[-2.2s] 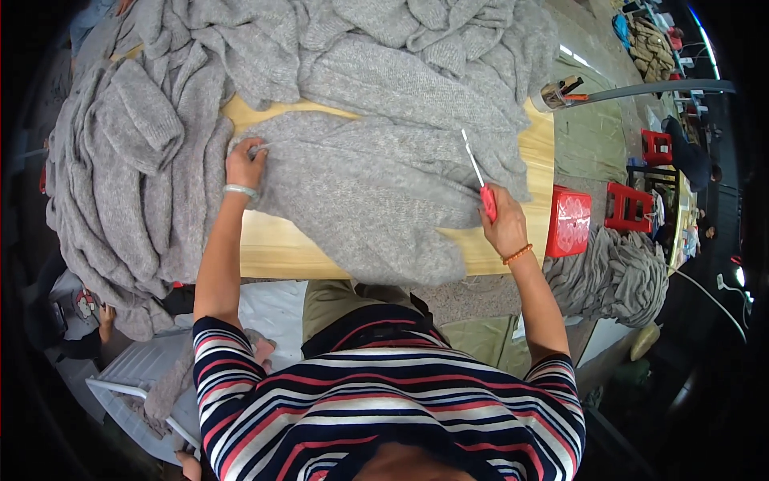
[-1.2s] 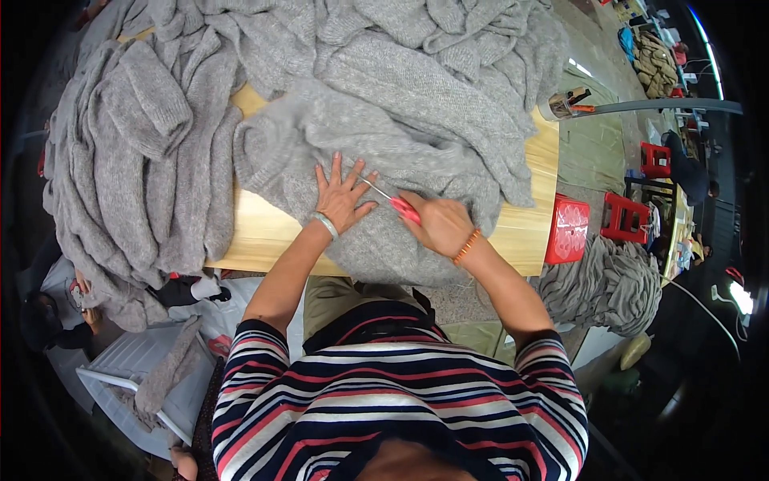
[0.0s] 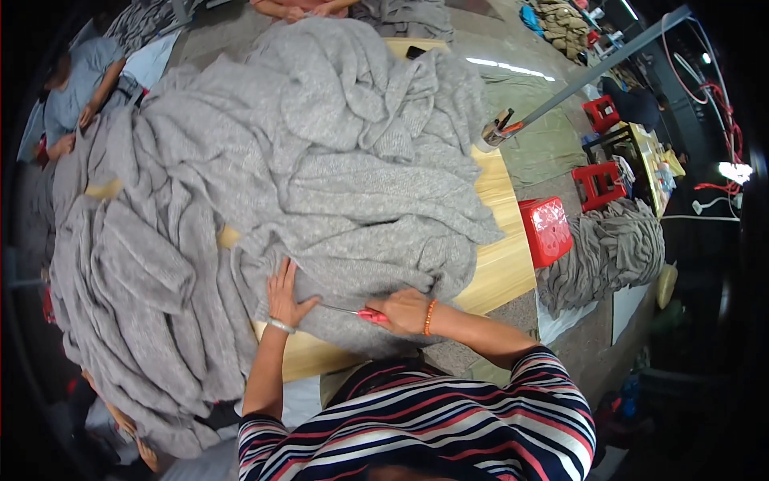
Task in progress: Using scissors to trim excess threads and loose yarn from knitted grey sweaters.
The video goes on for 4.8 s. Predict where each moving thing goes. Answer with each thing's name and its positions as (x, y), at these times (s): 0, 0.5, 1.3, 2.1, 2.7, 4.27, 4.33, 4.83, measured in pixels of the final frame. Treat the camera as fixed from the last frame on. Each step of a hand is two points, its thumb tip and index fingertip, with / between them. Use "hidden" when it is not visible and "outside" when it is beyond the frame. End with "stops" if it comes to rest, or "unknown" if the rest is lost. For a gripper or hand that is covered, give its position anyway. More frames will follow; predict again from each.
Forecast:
red-handled scissors: (359, 314) (425, 284) (455, 241) (242, 282) hidden hidden hidden hidden
grey knitted sweater: (354, 277) (371, 275) (163, 142) stops
pile of grey sweaters: (144, 301) (144, 301) (144, 301) (161, 305) (167, 311) (200, 327) (191, 332) (211, 326)
left hand: (316, 299)/(292, 262) (319, 267)/(309, 250) (183, 227)/(156, 221) (139, 343)/(138, 342) (185, 362)/(192, 357) (217, 375)/(231, 365) (215, 387)/(224, 375) (189, 438)/(177, 434)
right hand: (377, 320)/(376, 308) (429, 299)/(426, 282) (451, 262)/(464, 257) (228, 275)/(237, 282) (261, 268)/(264, 262) (261, 237)/(270, 234) (261, 234)/(269, 233) (311, 212)/(324, 208)

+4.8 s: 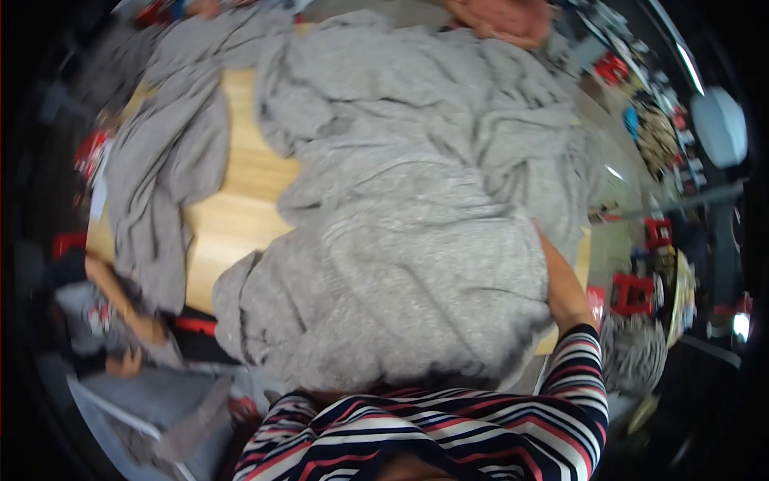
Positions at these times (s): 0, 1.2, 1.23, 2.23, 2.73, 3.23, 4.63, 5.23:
red-handled scissors: hidden hidden hidden (534, 267) (560, 315) (610, 216) (587, 215) (615, 256)
pile of grey sweaters: (390, 289) (388, 289) (381, 293) (411, 295) (443, 298) stops
grey knitted sweater: hidden hidden hidden (419, 293) (436, 352) (479, 283) (482, 238) (497, 255)
left hand: (284, 403)/(273, 400) outside (283, 465)/(281, 460) (337, 261)/(325, 218) (332, 365)/(344, 339) (348, 214)/(346, 189) (245, 221)/(243, 228) (233, 210)/(230, 214)
right hand: (498, 219)/(496, 218) (528, 269)/(532, 264) (522, 256)/(526, 251) (513, 302)/(522, 288) (542, 344)/(546, 329) (591, 248)/(601, 243) (574, 248)/(589, 242) (595, 284)/(602, 283)

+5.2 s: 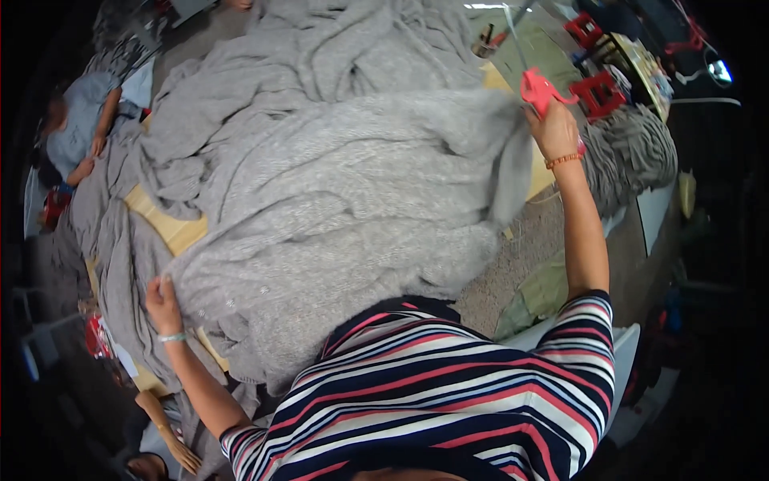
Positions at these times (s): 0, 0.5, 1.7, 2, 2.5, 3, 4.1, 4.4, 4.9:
red-handled scissors: (529, 75) (471, 163) (472, 134) (503, 150) (466, 216) (447, 211) (383, 230) (395, 229) (379, 243)
grey knitted sweater: (354, 168) (351, 173) (358, 182) (362, 162) (363, 174) (364, 173) (344, 180) (336, 180) (328, 184)
left hand: (170, 277)/(171, 280) (218, 255)/(203, 243) (258, 234)/(263, 206) (379, 222)/(389, 182) (390, 227)/(389, 190) (387, 226)/(384, 189) (302, 201)/(301, 200) (290, 216)/(285, 211) (291, 209)/(288, 207)
right hand: (530, 119)/(538, 113) (465, 198)/(465, 189) (492, 155)/(502, 149) (507, 178)/(515, 165) (494, 232)/(499, 223) (475, 228)/(483, 221) (421, 238)/(419, 227) (426, 235)/(425, 223) (414, 247)/(411, 235)

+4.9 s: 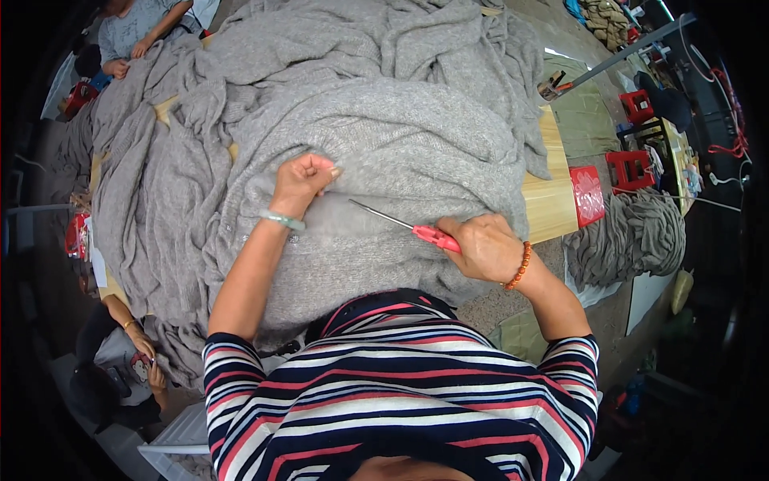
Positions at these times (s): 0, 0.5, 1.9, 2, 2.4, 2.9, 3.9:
red-handled scissors: (415, 228) (486, 143) (330, 222) (330, 218) (311, 220) (370, 223) (373, 230)
grey knitted sweater: (379, 156) (346, 122) (326, 157) (329, 158) (331, 156) stops
left hand: (334, 168)/(332, 165) (282, 155)/(275, 134) (247, 204)/(243, 192) (245, 204)/(241, 190) (243, 208)/(246, 206) (282, 202)/(287, 207) (281, 207)/(279, 213)
right hand: (447, 243)/(447, 231) (502, 165)/(494, 137) (367, 233)/(347, 216) (368, 232)/(350, 213) (350, 233)/(332, 214) (402, 236)/(382, 216) (406, 242)/(390, 223)

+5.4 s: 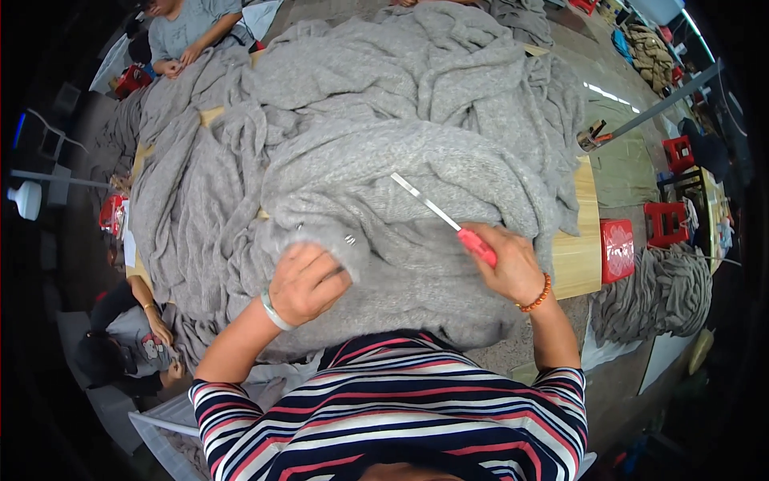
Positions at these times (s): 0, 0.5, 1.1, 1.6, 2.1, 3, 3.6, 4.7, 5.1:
red-handled scissors: (461, 231) (534, 221) (539, 186) (494, 194) (485, 137) (378, 174) (476, 193) (462, 279) (433, 276)
grey knitted sweater: (408, 186) (406, 168) (324, 39) (341, 83) (341, 83) (341, 83) hidden hidden hidden
grey knitted sweater: hidden hidden (357, 196) (357, 196) (378, 216) (396, 220) (392, 239) stops
left hand: (347, 282)/(347, 278) (410, 200)/(412, 174) outside (292, 162)/(285, 137) (341, 339)/(345, 329) (452, 326)/(453, 320) (297, 285)/(288, 251) (402, 286)/(402, 252) (389, 300)/(379, 258)
right hand: (471, 255)/(465, 233) (533, 245)/(530, 224) (531, 211)/(529, 194) (495, 214)/(493, 192) (480, 169)/(486, 142) (400, 210)/(396, 172) (482, 220)/(483, 191) (485, 288)/(472, 265) (458, 287)/(448, 269)

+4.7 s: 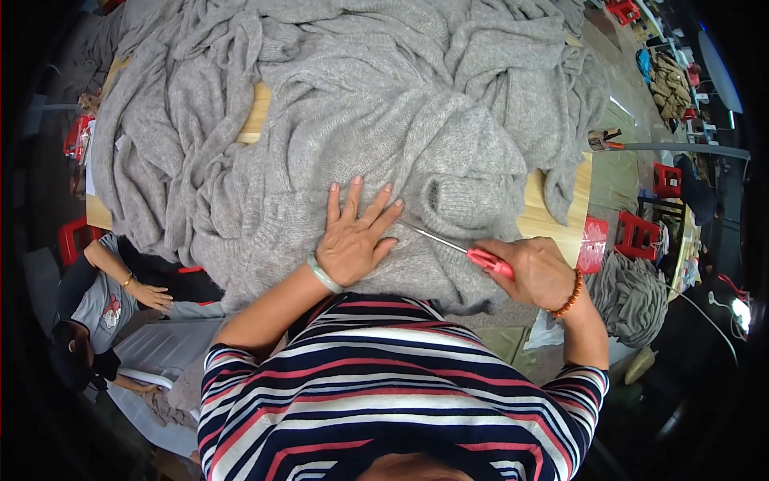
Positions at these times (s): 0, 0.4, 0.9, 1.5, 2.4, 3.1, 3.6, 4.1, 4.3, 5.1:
red-handled scissors: (469, 253) (439, 243) (419, 237) (372, 242) (348, 242) (431, 217) (484, 189) (440, 178) (461, 171) (467, 139)
grey knitted sweater: (390, 186) (388, 188) (380, 188) (379, 184) (368, 185) (377, 195) (384, 190) (381, 166) (379, 158) (392, 187)
left hand: (395, 244)/(401, 207) (378, 257)/(374, 209) (370, 254)/(350, 202) (341, 254)/(310, 211) (273, 247)/(272, 231) (321, 260)/(309, 203) (420, 302)/(423, 294) (277, 113)/(268, 113) (292, 74)/(284, 76) (282, 248)/(294, 212)
right hand: (492, 267)/(482, 239) (464, 261)/(457, 240) (446, 252)/(441, 229) (409, 252)/(405, 238) (380, 256)/(367, 238) (452, 240)/(442, 214) (492, 229)/(485, 194) (456, 205)/(451, 176) (476, 203)/(475, 170) (477, 175)/(478, 146)

